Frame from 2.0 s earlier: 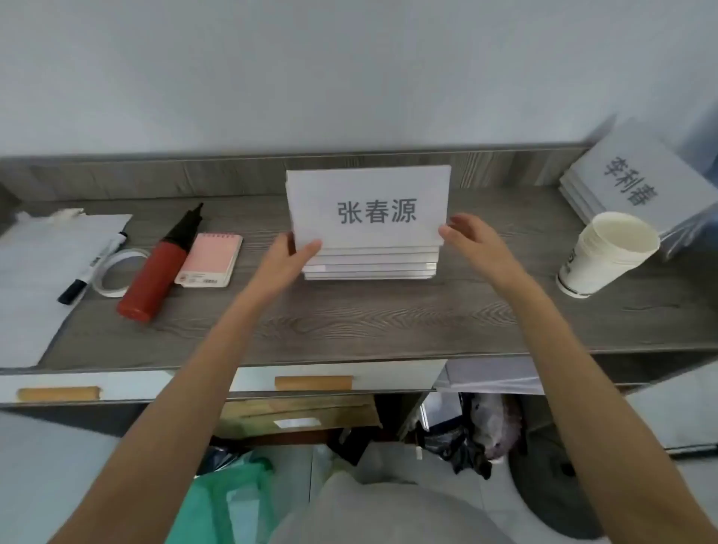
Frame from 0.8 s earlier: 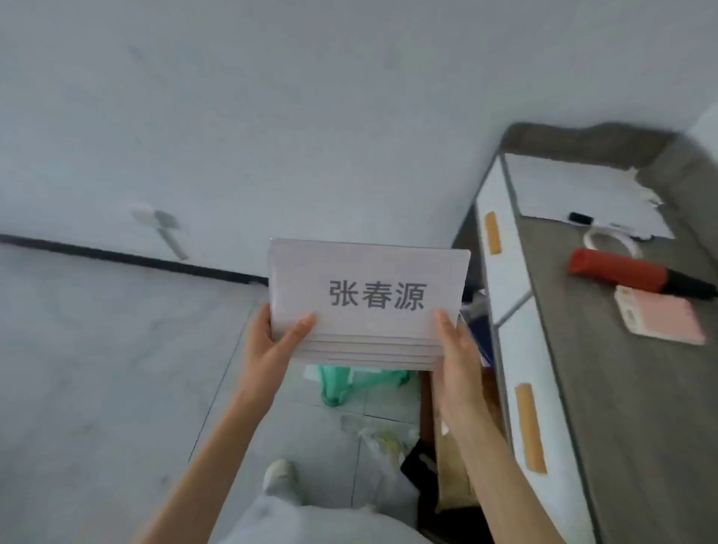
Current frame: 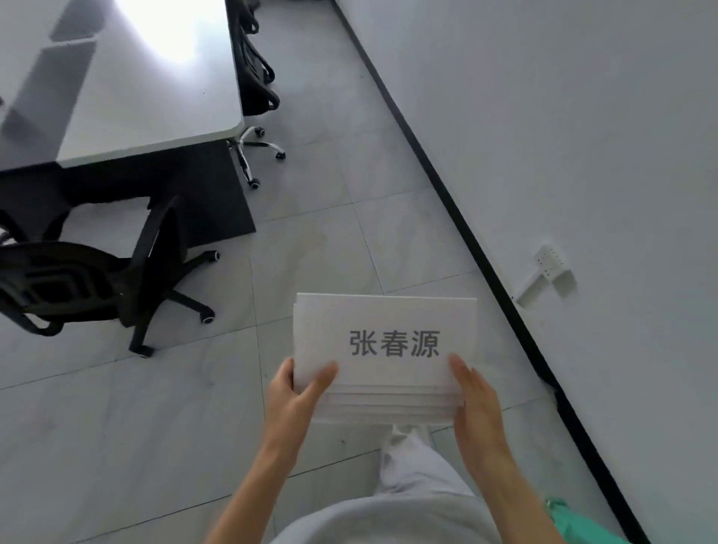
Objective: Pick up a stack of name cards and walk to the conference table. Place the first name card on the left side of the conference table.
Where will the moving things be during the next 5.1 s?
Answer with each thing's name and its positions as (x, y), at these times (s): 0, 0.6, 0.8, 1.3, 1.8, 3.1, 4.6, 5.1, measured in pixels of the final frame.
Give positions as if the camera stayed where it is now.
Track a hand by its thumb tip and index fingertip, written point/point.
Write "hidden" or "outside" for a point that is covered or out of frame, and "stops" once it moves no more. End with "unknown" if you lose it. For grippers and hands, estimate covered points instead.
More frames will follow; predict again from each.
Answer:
stack of white name cards: (385, 354) (275, 159) (235, 124) (184, 56) (182, 76) (195, 77) stops
white name card 张春源: hidden hidden hidden hidden hidden (54, 37) (41, 89) (33, 89)
left hand: (344, 369)/(329, 355) (245, 159)/(238, 165) (206, 123)/(199, 124) (156, 45)/(149, 52) (158, 79)/(149, 73) (6, 24)/outside (13, 98)/(3, 96) (58, 83)/(60, 74)
right hand: (446, 358)/(430, 356) (299, 106)/(299, 139) (254, 74)/(258, 108) (193, 13)/(201, 43) (187, 33)/(198, 61) (76, 6)/outside (58, 90)/(62, 76) (77, 44)/(66, 32)

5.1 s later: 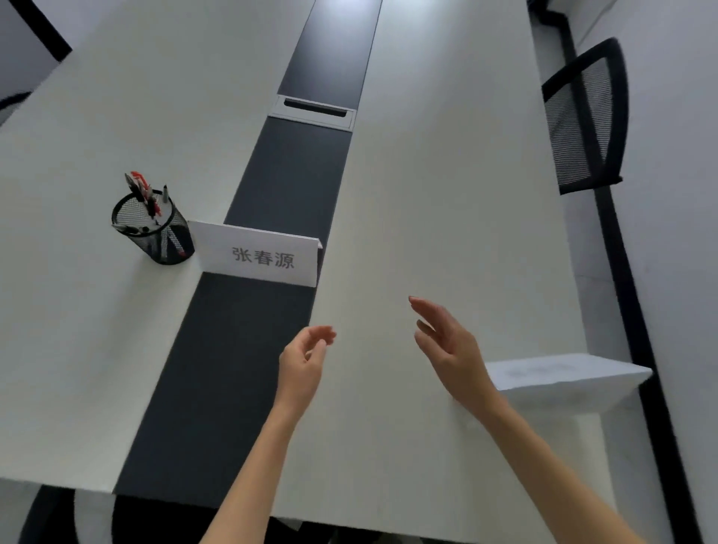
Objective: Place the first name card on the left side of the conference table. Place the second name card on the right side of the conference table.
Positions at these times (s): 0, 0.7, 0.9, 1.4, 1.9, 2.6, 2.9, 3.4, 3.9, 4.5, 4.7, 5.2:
stack of white name cards: (561, 384) (519, 386) (520, 389) (512, 356) (493, 273) (482, 262) stops
white name card 张春源: hidden hidden hidden hidden hidden hidden (508, 188) (439, 148) (429, 153) (380, 124) (377, 121) (374, 117)
left hand: (323, 341)/(337, 329) (517, 406)/(485, 365) (529, 411)/(489, 385) (532, 387)/(494, 377) (519, 301)/(485, 295) (521, 286)/(500, 285) (551, 207)/(534, 196) (443, 150)/(428, 152) (439, 160)/(416, 164) (400, 127)/(373, 135) (394, 124)/(368, 129) (443, 153)/(446, 138)
right hand: (417, 333)/(406, 300) (610, 404)/(607, 378) (621, 404)/(602, 394) (598, 333)/(578, 328) (553, 227)/(549, 234) (518, 189)/(500, 186) (531, 124)/(514, 116) (463, 106)/(447, 102) (456, 113)/(442, 111) (413, 99)/(390, 88) (408, 98)/(386, 84) (472, 157)/(464, 161)

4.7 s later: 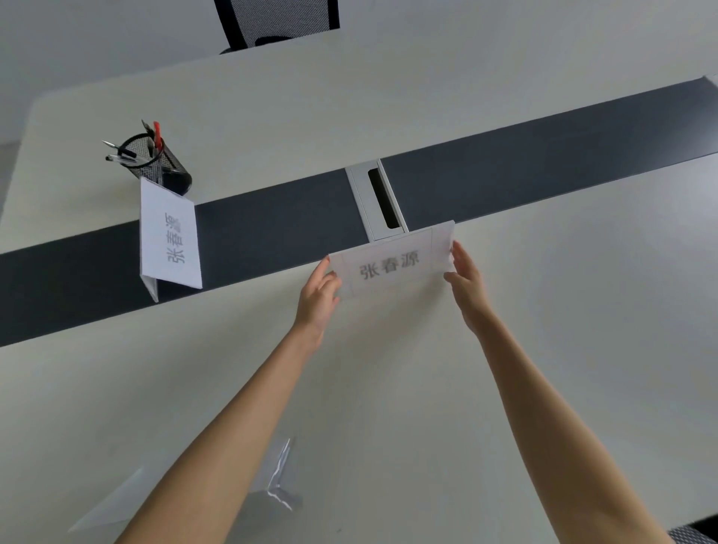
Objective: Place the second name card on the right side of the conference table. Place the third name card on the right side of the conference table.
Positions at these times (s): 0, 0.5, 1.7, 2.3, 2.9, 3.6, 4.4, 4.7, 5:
stack of white name cards: (256, 482) (256, 482) outside outside outside outside outside outside outside
left hand: (338, 278)/(328, 256) (247, 349)/(264, 342) outside outside outside outside outside outside outside
right hand: (447, 279)/(452, 244) (368, 407)/(354, 396) outside outside outside outside outside outside outside

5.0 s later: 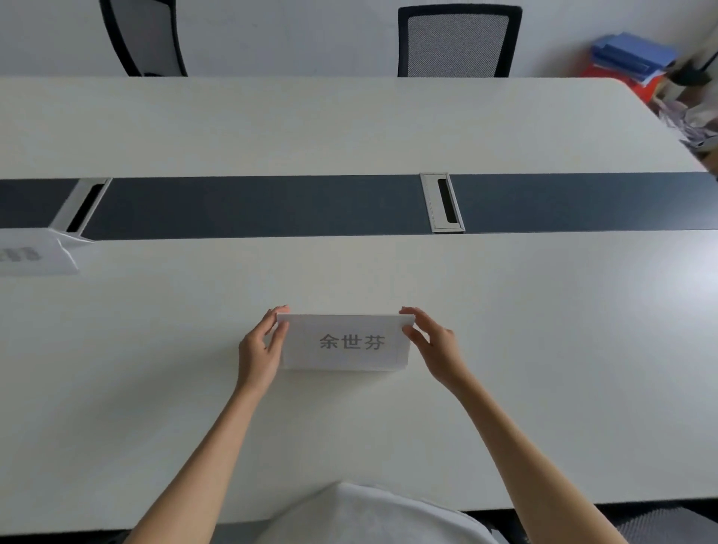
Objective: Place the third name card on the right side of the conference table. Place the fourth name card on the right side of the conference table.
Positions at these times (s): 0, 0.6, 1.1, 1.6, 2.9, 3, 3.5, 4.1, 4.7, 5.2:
stack of white name cards: (344, 342) (351, 344) (351, 344) (351, 344) (350, 362) (354, 376) outside outside outside outside
white name card 余世芬: hidden (466, 268) (463, 293) (459, 270) (460, 244) stops
left hand: (287, 323)/(293, 310) (418, 244)/(413, 237) (422, 276)/(413, 267) (423, 275)/(434, 263) (295, 344)/(297, 335) (298, 353)/(299, 347) (360, 496)/(371, 463) outside outside outside
right hand: (405, 327)/(399, 315) (529, 251)/(520, 245) (522, 282)/(523, 269) (508, 298)/(500, 271) (407, 355)/(414, 325) (415, 369)/(420, 339) outside outside outside outside

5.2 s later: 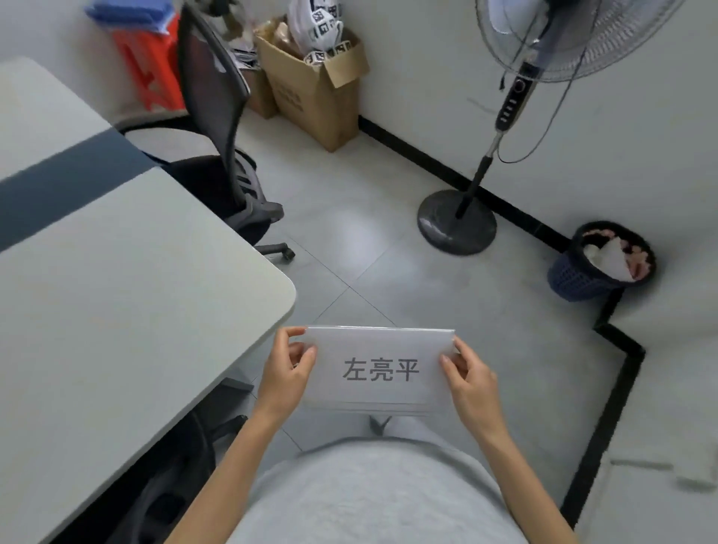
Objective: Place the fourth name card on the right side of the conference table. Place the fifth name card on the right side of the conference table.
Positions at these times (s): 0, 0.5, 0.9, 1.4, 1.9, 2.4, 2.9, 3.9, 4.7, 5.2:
stack of white name cards: (379, 369) (237, 279) (172, 288) (162, 298) (161, 298) (178, 301) stops
white name card 左亮平: hidden hidden hidden hidden hidden (10, 186) outside outside outside outside
left hand: (316, 344)/(309, 332) (178, 294)/(159, 293) (136, 299)/(108, 306) (145, 289)/(129, 306) (138, 295)/(122, 300) outside outside outside outside (93, 305)/(96, 313)
right hand: (442, 355)/(451, 334) (253, 200)/(241, 188) (154, 208)/(133, 203) (116, 219)/(88, 226) (104, 216)/(91, 227) outside outside outside outside (117, 214)/(87, 236)

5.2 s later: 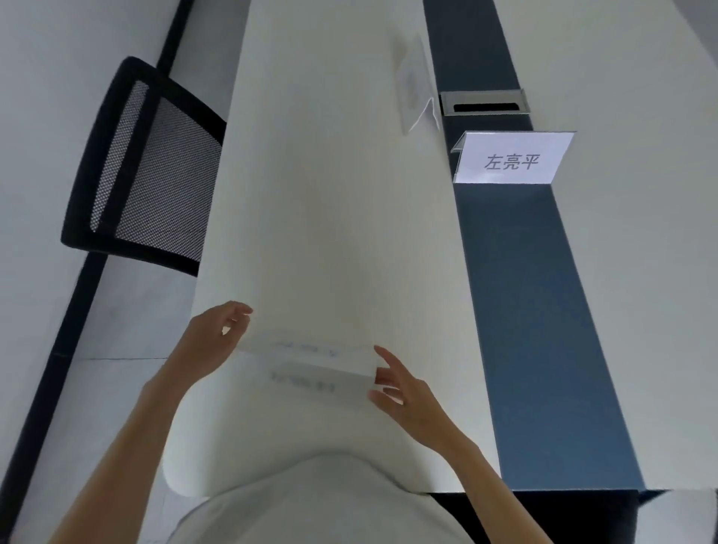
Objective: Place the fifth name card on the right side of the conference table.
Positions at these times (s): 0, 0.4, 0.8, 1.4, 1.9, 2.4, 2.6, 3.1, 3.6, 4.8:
stack of white name cards: (309, 368) (318, 378) (311, 487) outside outside outside outside outside outside outside
left hand: (247, 316)/(256, 312) (233, 356)/(242, 342) (255, 443)/(262, 424) outside outside outside outside outside outside outside
right hand: (368, 393)/(371, 349) (367, 414)/(365, 392) outside outside outside outside outside outside outside outside

